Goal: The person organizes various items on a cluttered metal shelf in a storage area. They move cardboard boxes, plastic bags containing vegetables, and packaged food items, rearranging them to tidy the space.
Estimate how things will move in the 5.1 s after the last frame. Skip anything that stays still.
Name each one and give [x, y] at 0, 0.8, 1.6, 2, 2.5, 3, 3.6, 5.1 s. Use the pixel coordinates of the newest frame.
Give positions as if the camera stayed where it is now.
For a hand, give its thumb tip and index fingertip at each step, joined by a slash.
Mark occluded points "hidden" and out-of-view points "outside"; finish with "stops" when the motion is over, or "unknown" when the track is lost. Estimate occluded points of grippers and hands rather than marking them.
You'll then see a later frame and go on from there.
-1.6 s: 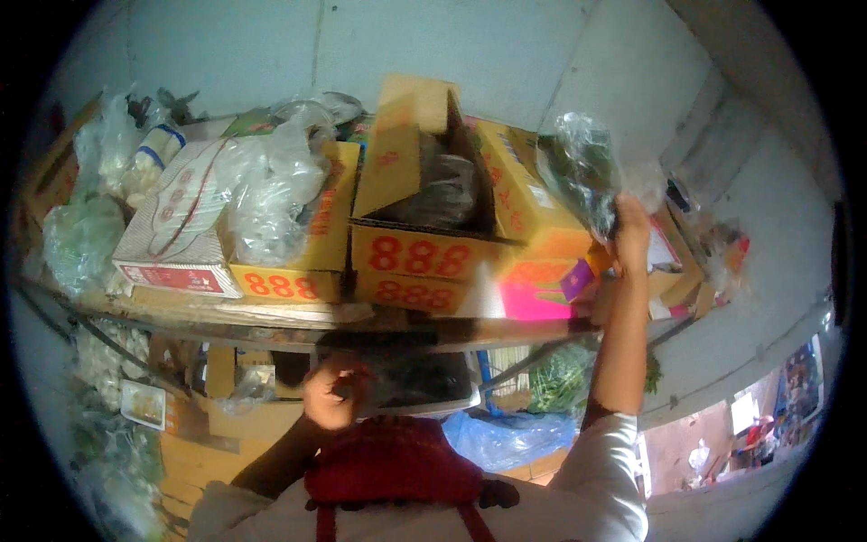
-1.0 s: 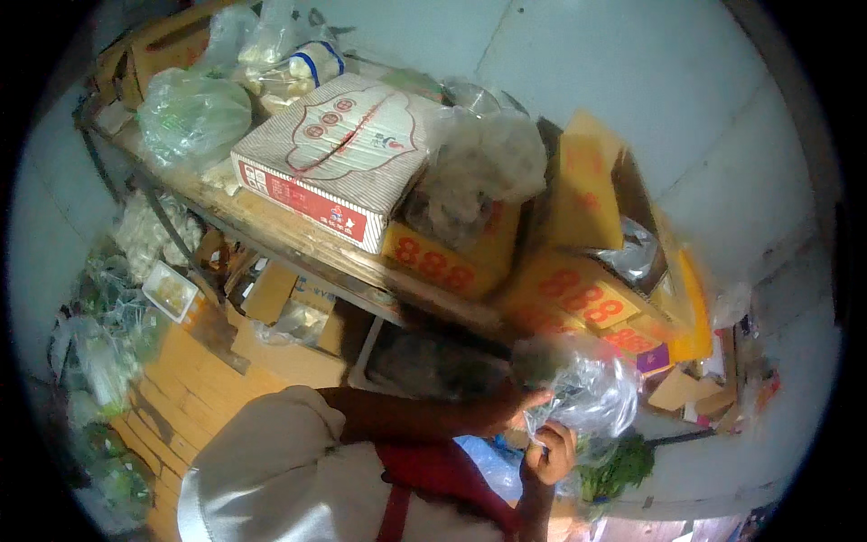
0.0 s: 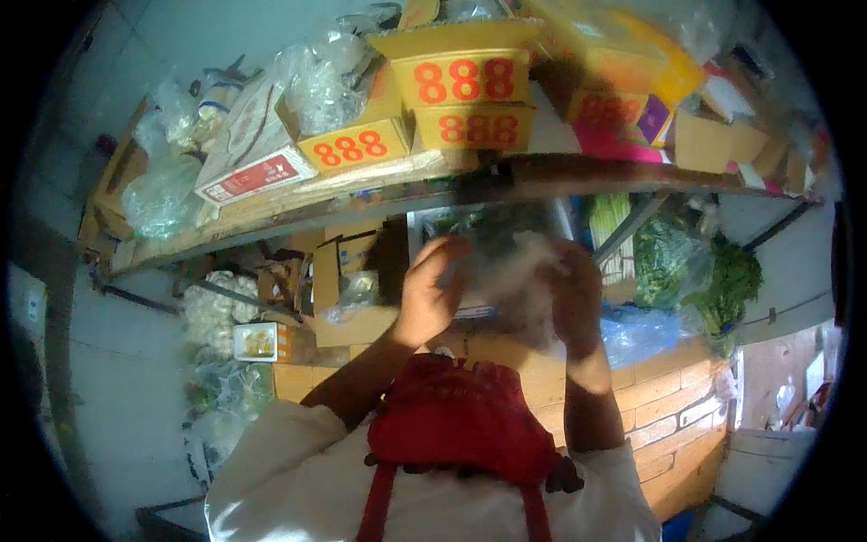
small clear plastic bag: [508, 285] [499, 314] [432, 324] [390, 323] [377, 323] [381, 332] [401, 346] [373, 305]
left hand: [461, 273]/[466, 244] [492, 299]/[494, 292] [419, 314]/[413, 306] [377, 313]/[373, 311] [358, 305]/[352, 298] [353, 339]/[349, 334] [390, 335]/[375, 316] [383, 276]/[380, 258]
right hand: [542, 270]/[544, 245] [505, 310]/[507, 298] [412, 316]/[410, 309] [372, 319]/[380, 316] [364, 312]/[362, 307] [402, 308]/[396, 302] [410, 340]/[407, 327] [388, 296]/[405, 286]

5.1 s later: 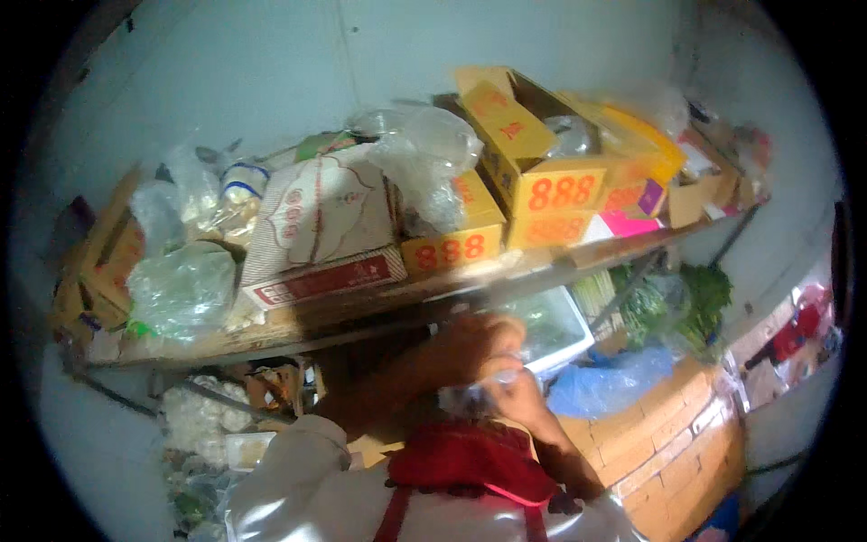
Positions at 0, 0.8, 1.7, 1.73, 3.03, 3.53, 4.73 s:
small clear plastic bag: [474, 396] [565, 409] [548, 402] [550, 404] [474, 157] [397, 156] [486, 137]
large clear plastic bag of dark leaves: [427, 163] [399, 132] [307, 108] [311, 113] [302, 263] [312, 268] [318, 246]
left hand: [513, 363]/[506, 348] [372, 70]/[380, 64] [263, 43]/[271, 26] [274, 66]/[282, 44] [313, 340]/[323, 317] [308, 304]/[307, 287] [354, 390]/[346, 372]
right hand: [481, 386]/[489, 373] [584, 393]/[579, 389] [569, 393]/[569, 388] [567, 393]/[568, 387] [470, 143]/[482, 133] [346, 255]/[332, 238] [500, 110]/[510, 120]

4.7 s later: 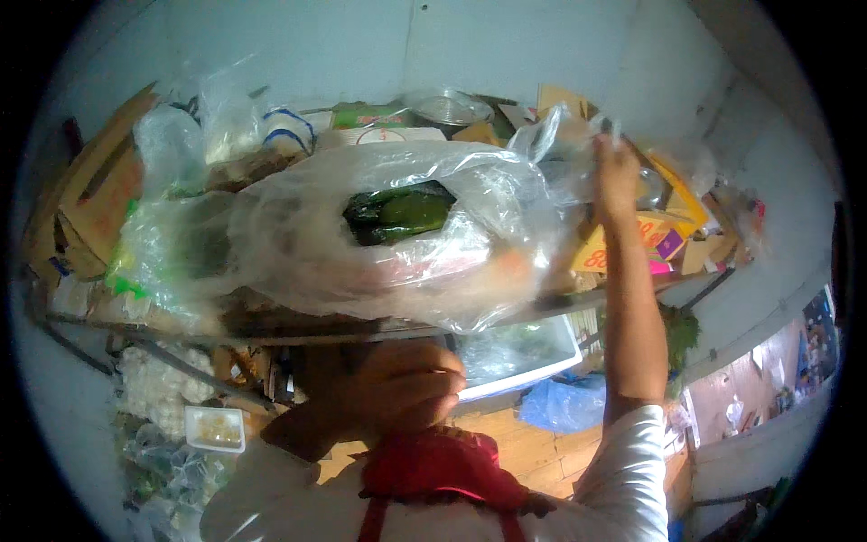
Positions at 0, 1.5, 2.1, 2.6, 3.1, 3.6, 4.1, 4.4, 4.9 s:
small clear plastic bag: [566, 160] [645, 408] [603, 417] [545, 410] [481, 371] [422, 392] [387, 391] [346, 411] [227, 317]
large clear plastic bag of dark leaves: [400, 233] [400, 233] [400, 233] [400, 233] [400, 233] [400, 233] [393, 239] [397, 246] [454, 217]
bundle of dark green leaves: hidden hidden hidden [565, 409] [584, 366] [408, 177] [404, 213] [404, 213] hidden
left hand: [458, 400]/[461, 382] [613, 372]/[620, 371] [576, 372]/[578, 367] [482, 337]/[489, 342] [400, 346]/[403, 347] [378, 360]/[378, 359] [355, 368]/[350, 365] [294, 344]/[286, 329] [168, 208]/[162, 189]
right hand: [591, 141]/[591, 151] [649, 480]/[654, 467] [609, 414]/[620, 392] [568, 423]/[570, 401] [608, 380]/[607, 348] [447, 178]/[430, 158] [492, 245]/[483, 188] [514, 279]/[559, 205] [504, 195]/[496, 182]

